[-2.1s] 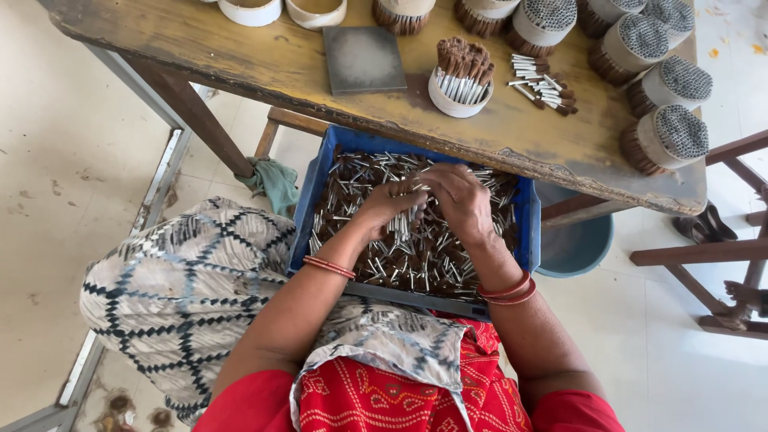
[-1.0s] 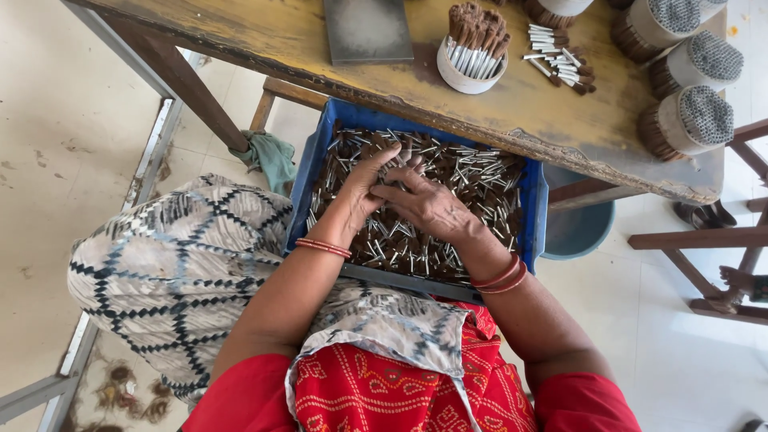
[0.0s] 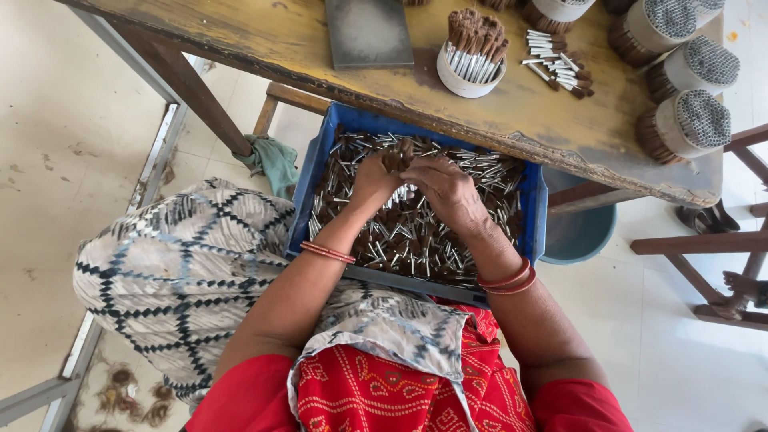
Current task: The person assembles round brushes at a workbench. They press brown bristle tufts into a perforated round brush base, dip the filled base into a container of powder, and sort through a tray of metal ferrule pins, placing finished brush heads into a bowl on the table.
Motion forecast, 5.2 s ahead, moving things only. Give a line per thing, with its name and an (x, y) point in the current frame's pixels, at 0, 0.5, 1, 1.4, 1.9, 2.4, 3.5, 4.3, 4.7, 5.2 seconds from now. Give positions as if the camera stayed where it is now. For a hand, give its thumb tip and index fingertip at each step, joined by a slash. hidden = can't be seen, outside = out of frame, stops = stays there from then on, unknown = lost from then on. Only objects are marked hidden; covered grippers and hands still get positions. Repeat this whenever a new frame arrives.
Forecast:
bunch of brown brush heads with metal ferrules: (396, 158) (399, 175) (399, 181) (418, 181) (417, 177) (377, 159) (404, 178) (391, 162) (399, 161) (400, 182)
left hand: (412, 178)/(402, 164) (410, 161)/(411, 155) (412, 190)/(414, 175) (428, 195)/(420, 148) (430, 193)/(422, 141) (389, 147)/(394, 145) (417, 189)/(420, 171) (409, 156)/(410, 149) (419, 171)/(419, 155) (416, 194)/(416, 172)
right hand: (409, 184)/(405, 169) (420, 170)/(418, 161) (394, 206)/(395, 160) (419, 166)/(417, 157) (426, 156)/(424, 152) (407, 184)/(389, 173) (394, 209)/(395, 144) (416, 173)/(414, 163) (426, 154)/(422, 138) (392, 214)/(389, 152)

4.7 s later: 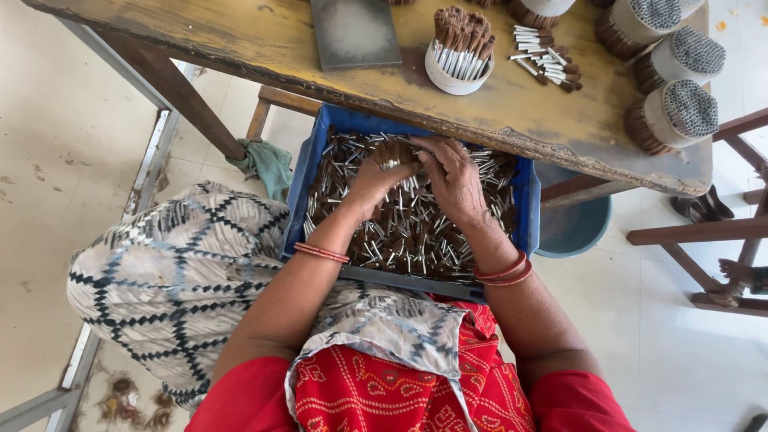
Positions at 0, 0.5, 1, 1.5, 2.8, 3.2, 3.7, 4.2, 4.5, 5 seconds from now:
bunch of brown brush heads with metal ferrules: (395, 162) (396, 183) (398, 184) (416, 177) (376, 158) (400, 171) (398, 181) (399, 187) (401, 164) (411, 173)
left hand: (416, 172)/(415, 155) (413, 194)/(412, 173) (414, 194)/(415, 175) (430, 195)/(413, 130) (388, 149)/(396, 149) (416, 169)/(416, 152) (416, 186)/(415, 159) (414, 195)/(411, 157) (414, 186)/(397, 138) (423, 189)/(409, 135)
right hand: (421, 155)/(418, 139) (389, 215)/(384, 152) (389, 213)/(386, 152) (420, 158)/(418, 155) (380, 208)/(373, 194) (423, 155)/(422, 146) (385, 215)/(387, 150) (386, 215)/(384, 150) (398, 181)/(397, 158) (413, 171)/(415, 154)

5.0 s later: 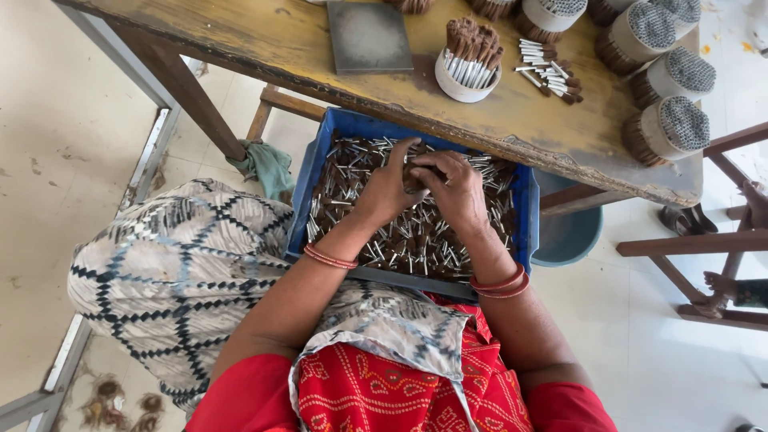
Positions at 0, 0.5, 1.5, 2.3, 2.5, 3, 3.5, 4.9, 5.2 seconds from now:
bunch of brown brush heads with metal ferrules: (414, 175) (408, 165) (391, 168) (408, 170) (414, 172) (406, 163) (412, 178) (418, 178) (418, 176)
left hand: (425, 191)/(412, 138) (419, 185)/(399, 136) (405, 159)/(400, 148) (422, 182)/(407, 146) (427, 185)/(411, 143) (420, 180)/(399, 136) (425, 193)/(411, 142) (427, 189)/(416, 140) (425, 195)/(414, 131)
right hand: (417, 173)/(420, 157) (412, 177)/(413, 164) (421, 179)/(412, 165) (415, 171)/(417, 154) (424, 166)/(422, 152) (419, 177)/(416, 164) (420, 169)/(417, 156) (424, 167)/(422, 154) (427, 161)/(427, 154)

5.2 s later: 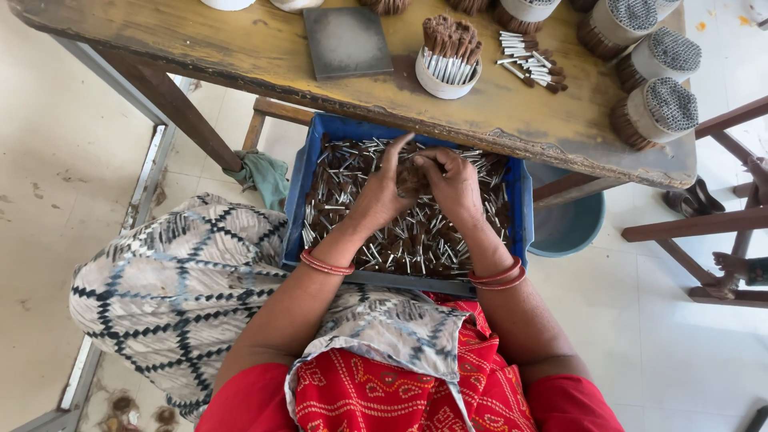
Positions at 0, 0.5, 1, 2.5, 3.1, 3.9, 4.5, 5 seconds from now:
bunch of brown brush heads with metal ferrules: (412, 178) (417, 180) (392, 183) (491, 82) (464, 48) (476, 59) stops
white ring-shaped brush holder: (446, 76) (446, 76) (446, 76) (446, 76) (452, 78) (460, 85) stops
left hand: (419, 195)/(405, 133) (424, 199)/(421, 146) (403, 182)/(401, 159) (439, 150)/(433, 124) (459, 105)/outside (340, 228)/(403, 217) (437, 201)/(430, 186) (413, 175)/(418, 184)
right hand: (420, 161)/(419, 155) (427, 161)/(427, 153) (380, 209)/(388, 152) (490, 47)/(498, 62) (443, 60)/(438, 54) (440, 149)/(472, 108) (442, 160)/(443, 143) (430, 168)/(430, 157)

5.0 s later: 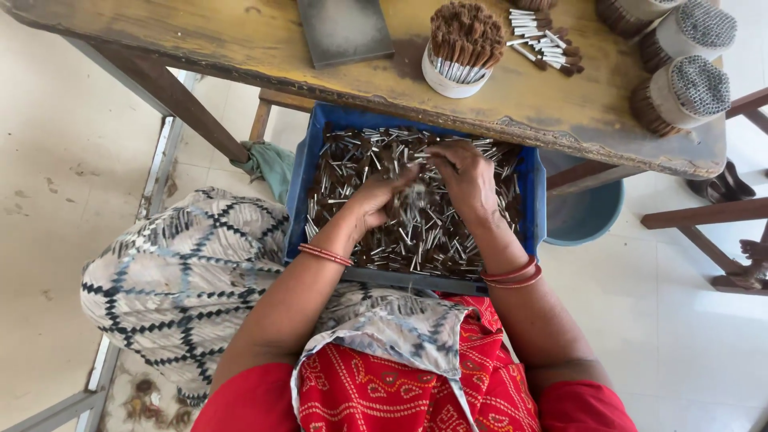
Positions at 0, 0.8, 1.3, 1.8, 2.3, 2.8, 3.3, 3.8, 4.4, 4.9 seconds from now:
bunch of brown brush heads with metal ferrules: (402, 182) (401, 172) (402, 168) (395, 152) (390, 159) (397, 167) (389, 176) (382, 169) (391, 155) (388, 159)
left hand: (414, 166)/(421, 175) (399, 144)/(417, 154) (420, 185)/(409, 165) (419, 170)/(400, 143) (414, 161)/(410, 156) (412, 180)/(404, 155) (407, 172)/(411, 160) (390, 143)/(395, 143) (409, 167)/(398, 144) (406, 177)/(393, 157)
right hand: (432, 159)/(431, 147) (413, 173)/(411, 159) (411, 172)/(404, 164) (419, 155)/(421, 145) (428, 155)/(420, 146) (404, 174)/(399, 161) (383, 209)/(389, 141) (389, 204)/(371, 179) (404, 172)/(408, 157) (404, 181)/(395, 168)

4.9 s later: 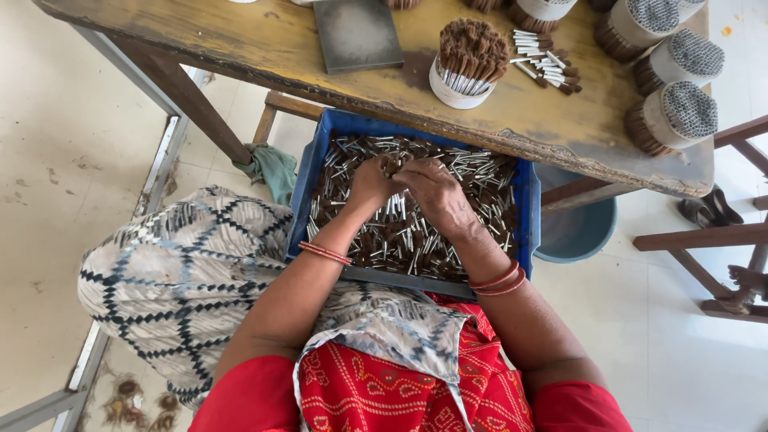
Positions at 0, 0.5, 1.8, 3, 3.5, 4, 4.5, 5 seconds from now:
left hand: (408, 184)/(395, 165) (407, 170)/(403, 159) (409, 184)/(405, 169) (419, 181)/(411, 160) (413, 183)/(407, 156) (401, 156)/(409, 160) (419, 182)/(412, 168) (423, 190)/(423, 179)
right hand: (407, 187)/(399, 174) (401, 180)/(402, 167) (404, 182)/(400, 168) (413, 167)/(417, 142) (412, 173)/(409, 153) (417, 168)/(424, 159) (422, 156)/(433, 131) (419, 153)/(415, 145)

